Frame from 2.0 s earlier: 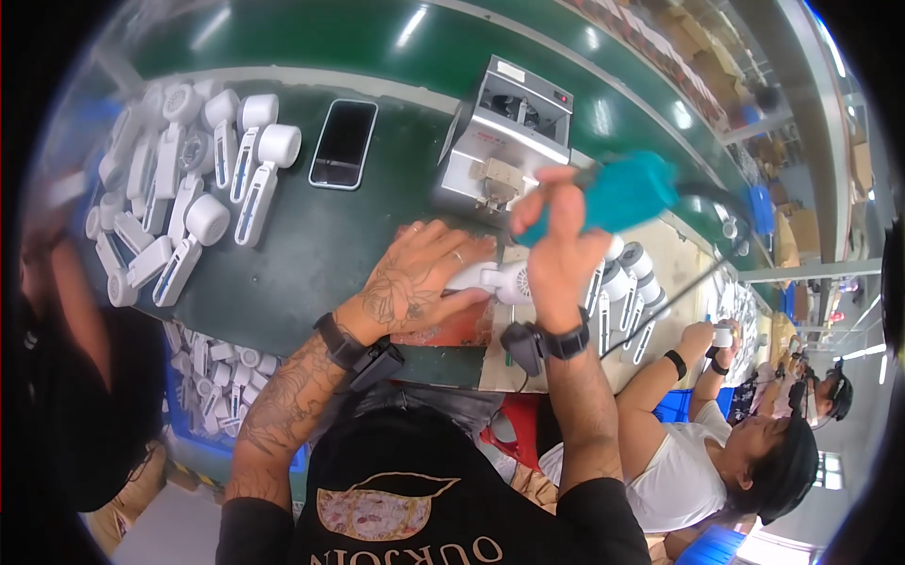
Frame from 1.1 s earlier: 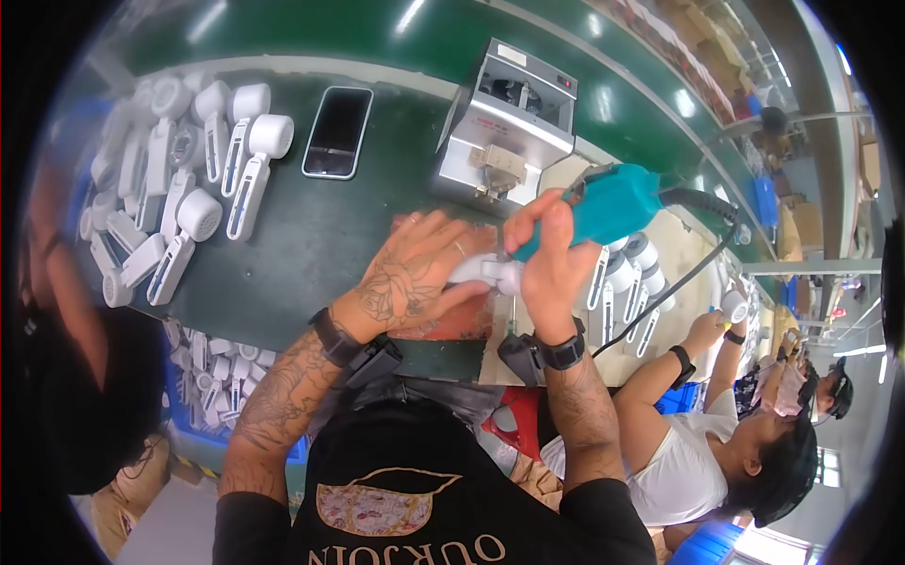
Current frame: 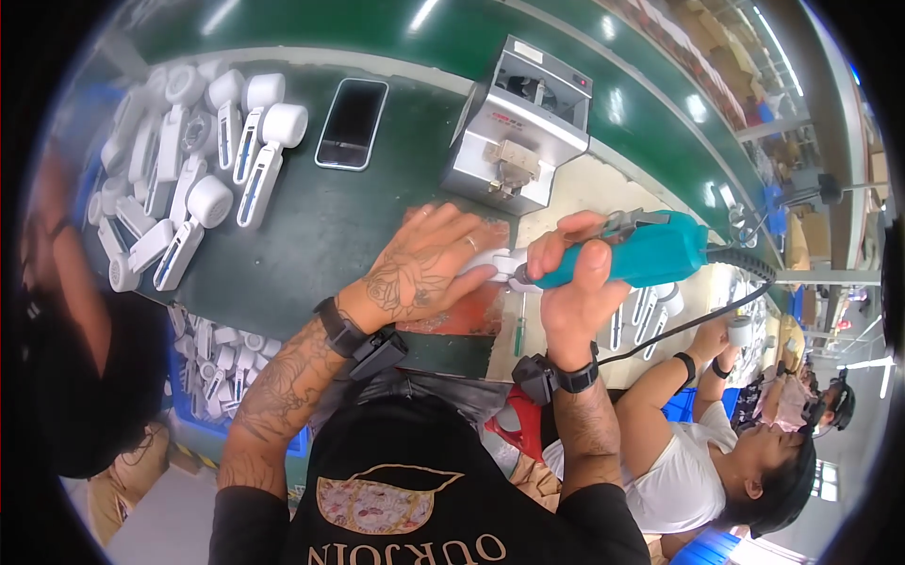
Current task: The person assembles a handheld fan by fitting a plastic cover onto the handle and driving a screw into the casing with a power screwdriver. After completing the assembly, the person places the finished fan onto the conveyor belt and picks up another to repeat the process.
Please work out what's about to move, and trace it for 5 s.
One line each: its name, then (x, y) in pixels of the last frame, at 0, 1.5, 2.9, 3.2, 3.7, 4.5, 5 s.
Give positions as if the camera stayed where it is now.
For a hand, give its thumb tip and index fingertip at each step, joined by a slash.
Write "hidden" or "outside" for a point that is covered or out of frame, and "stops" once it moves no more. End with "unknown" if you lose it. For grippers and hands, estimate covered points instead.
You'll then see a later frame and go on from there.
teal electric screwdriver: (622, 258) (639, 393) (675, 296) (620, 133) (635, 216) (605, 214) (607, 144)
white handheld fan: (492, 264) (105, 158) hidden hidden hidden hidden hidden
left hand: (484, 274)/(500, 233) (83, 183)/(83, 177) (483, 270)/(494, 238) (487, 283)/(501, 234) (491, 278)/(506, 232) (487, 281)/(497, 233) (486, 285)/(500, 240)
right hand: (599, 245)/(563, 221) (629, 410)/(595, 359) (668, 300)/(616, 237) (588, 112)/(562, 108) (602, 192)/(570, 181) (572, 201)/(546, 206) (571, 122)/(551, 126)

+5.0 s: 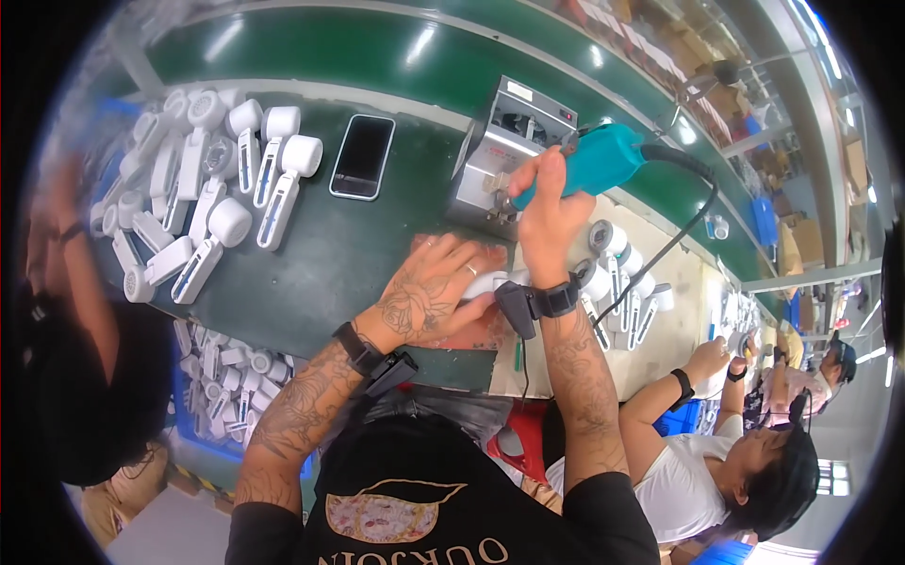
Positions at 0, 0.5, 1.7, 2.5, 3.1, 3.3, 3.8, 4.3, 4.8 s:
teal electric screwdriver: (584, 167) (610, 270) (657, 341) (631, 368) (636, 404) (636, 393) (606, 320) (636, 222) (579, 163)
white handheld fan: (492, 284) (490, 280) (495, 320) hidden hidden hidden hidden hidden hidden
white handheld fan: hidden hidden hidden hidden (588, 296) (575, 279) (499, 293) (493, 280) (493, 278)
left hand: (484, 300)/(495, 259) (483, 294)/(491, 260) (488, 334)/(495, 296) (108, 196)/(102, 187) (588, 341)/(586, 316) (578, 327)/(581, 297) (479, 306)/(494, 278) (484, 286)/(495, 254) (490, 298)/(497, 254)
right hand: (552, 150)/(535, 155) (580, 262)/(555, 237) (688, 346)/(644, 306) (630, 384)/(601, 348) (613, 407)/(604, 366) (615, 393)/(607, 358) (584, 318)/(574, 289) (615, 203)/(580, 185) (549, 150)/(529, 159)

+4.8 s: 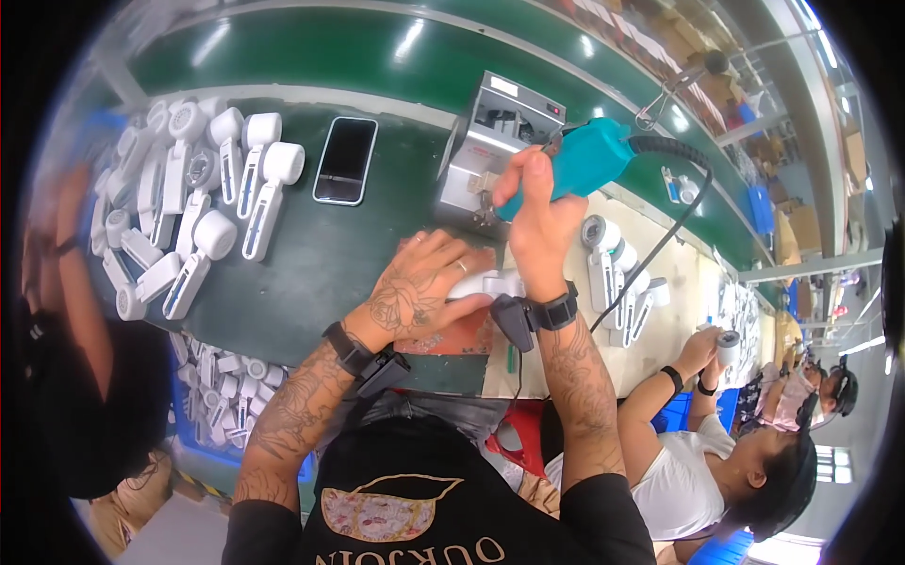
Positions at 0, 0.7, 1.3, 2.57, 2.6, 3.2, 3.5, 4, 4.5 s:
teal electric screwdriver: (571, 167) (587, 235) (603, 180) (593, 262) (595, 260) (631, 375) (616, 388) (610, 415) (612, 395)
white handheld fan: (484, 284) (483, 282) (488, 281) (485, 282) (486, 281) (243, 193) (96, 185) hidden hidden
left hand: (481, 304)/(487, 259) (481, 297)/(486, 257) (477, 296)/(483, 258) (476, 293)/(491, 260) (477, 292)/(492, 260) (236, 238)/(234, 211) (106, 188)/(105, 175) (571, 281)/(570, 267) (573, 301)/(578, 271)
right hand: (539, 154)/(518, 163) (554, 221)/(532, 227) (557, 162)/(535, 161) (559, 263)/(538, 258) (559, 261)/(537, 257) (643, 383)/(597, 344) (597, 400)/(562, 359) (578, 428)/(564, 379) (585, 407)/(568, 363)

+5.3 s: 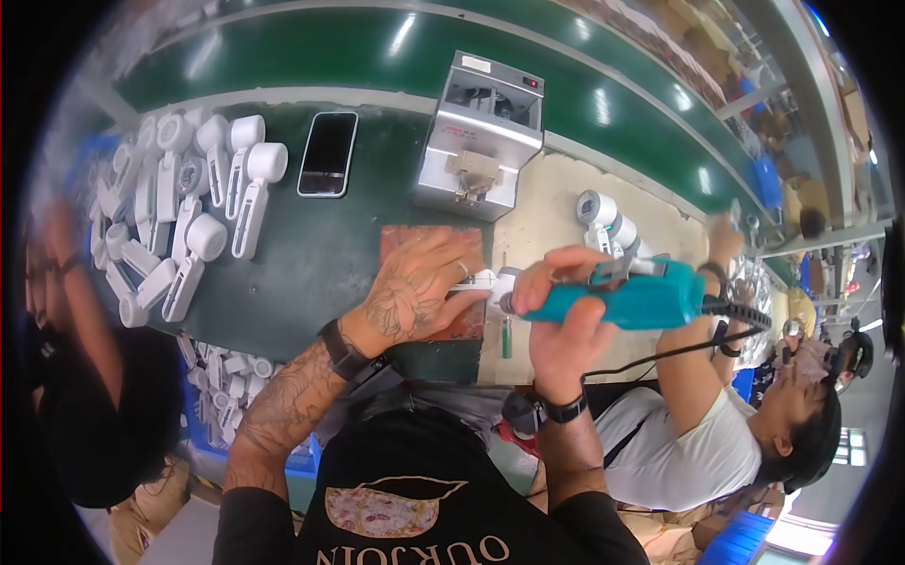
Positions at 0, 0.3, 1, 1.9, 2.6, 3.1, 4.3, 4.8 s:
teal electric screwdriver: (619, 298) (598, 265) (598, 273) (603, 269) (609, 244) (552, 131) (571, 203) (549, 133)
white handheld fan: (481, 284) (477, 290) (478, 292) (477, 293) (480, 283) (474, 270) stops
left hand: (478, 294)/(480, 268) (476, 302)/(476, 264) (469, 301)/(473, 244) (468, 304)/(471, 262) (476, 291)/(475, 263) (478, 290)/(479, 252) (483, 286)/(476, 250) (473, 276)/(476, 246)
right hand: (588, 313)/(552, 251) (572, 276)/(535, 223) (566, 279)/(530, 232) (560, 274)/(524, 227) (579, 248)/(536, 196) (516, 117)/(500, 122) (538, 185)/(520, 192) (511, 121)/(497, 128)

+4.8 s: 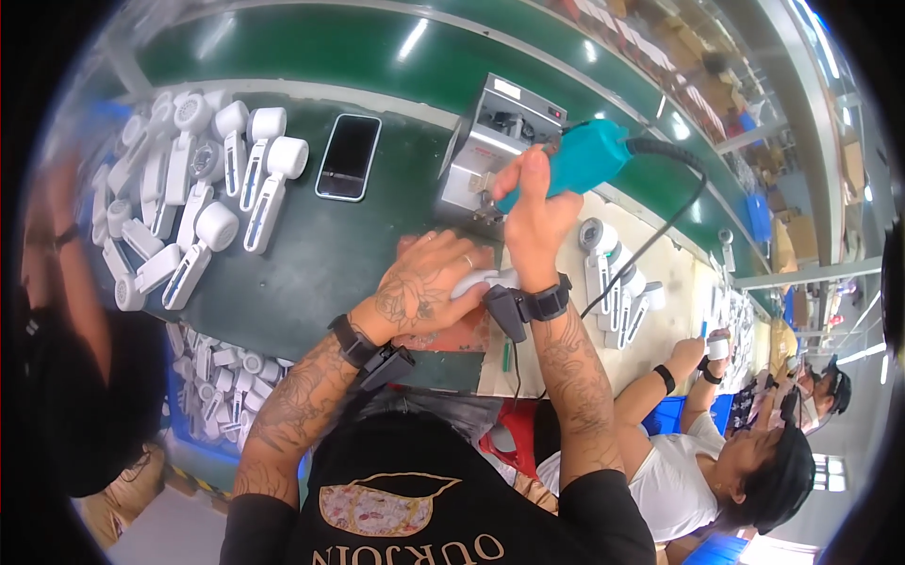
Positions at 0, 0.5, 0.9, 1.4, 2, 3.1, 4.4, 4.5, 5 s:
teal electric screwdriver: (568, 165) (599, 268) (592, 273) (640, 319) (611, 369) (616, 369) (590, 232) (591, 236) (577, 235)
white handheld fan: (484, 280) (484, 282) (485, 285) (492, 310) hidden hidden hidden hidden hidden
white handheld fan: hidden hidden hidden hidden hidden (521, 297) (477, 281) stops
left hand: (480, 291)/(484, 262) (475, 290)/(479, 266) (477, 294)/(484, 266) (473, 328)/(490, 296) (146, 169)/(148, 138) (517, 308)/(515, 278) (477, 301)/(485, 261) stops
right hand: (536, 151)/(520, 154) (571, 261)/(543, 241) (557, 268)/(537, 262) (653, 310)/(612, 289) (584, 376)/(558, 346) (608, 389)/(575, 335) (561, 223)/(536, 210) (562, 225)/(535, 213) (545, 228)/(522, 229)

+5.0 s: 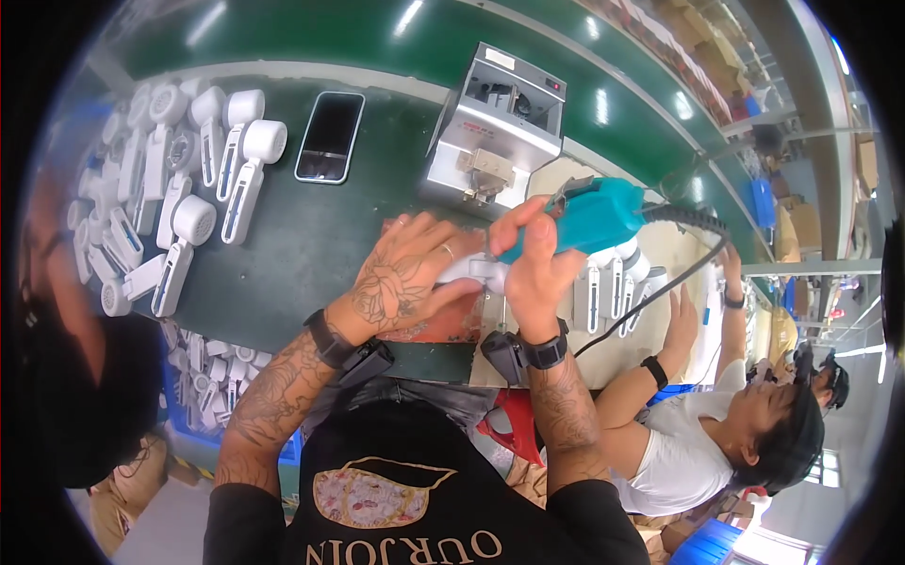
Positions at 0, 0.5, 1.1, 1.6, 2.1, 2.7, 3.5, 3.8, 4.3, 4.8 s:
teal electric screwdriver: (580, 223) (580, 141) (601, 252) (590, 254) (650, 339) (602, 372) (613, 393) (640, 355) (594, 146) (600, 205)
white handheld fan: (472, 270) (472, 267) (472, 266) (474, 268) (445, 283) hidden hidden hidden hidden hidden
white handheld fan: hidden hidden hidden hidden hidden hidden (581, 255) (495, 291) (474, 270) (474, 268)
left hand: (471, 287)/(476, 242) (464, 282)/(476, 240) (461, 278)/(478, 240) (462, 279)/(477, 245) (417, 287)/(419, 243) (132, 121)/(123, 105) (575, 276)/(559, 259) (487, 304)/(489, 274) (466, 291)/(480, 246) (466, 286)/(479, 241)
right hand: (544, 215)/(519, 215) (547, 124)/(525, 123) (571, 241)/(538, 220) (552, 250)/(526, 242) (667, 344)/(617, 298) (574, 377)/(551, 346) (585, 411)/(567, 357) (626, 372)/(584, 317) (561, 127)/(535, 123) (555, 187)/(532, 178)

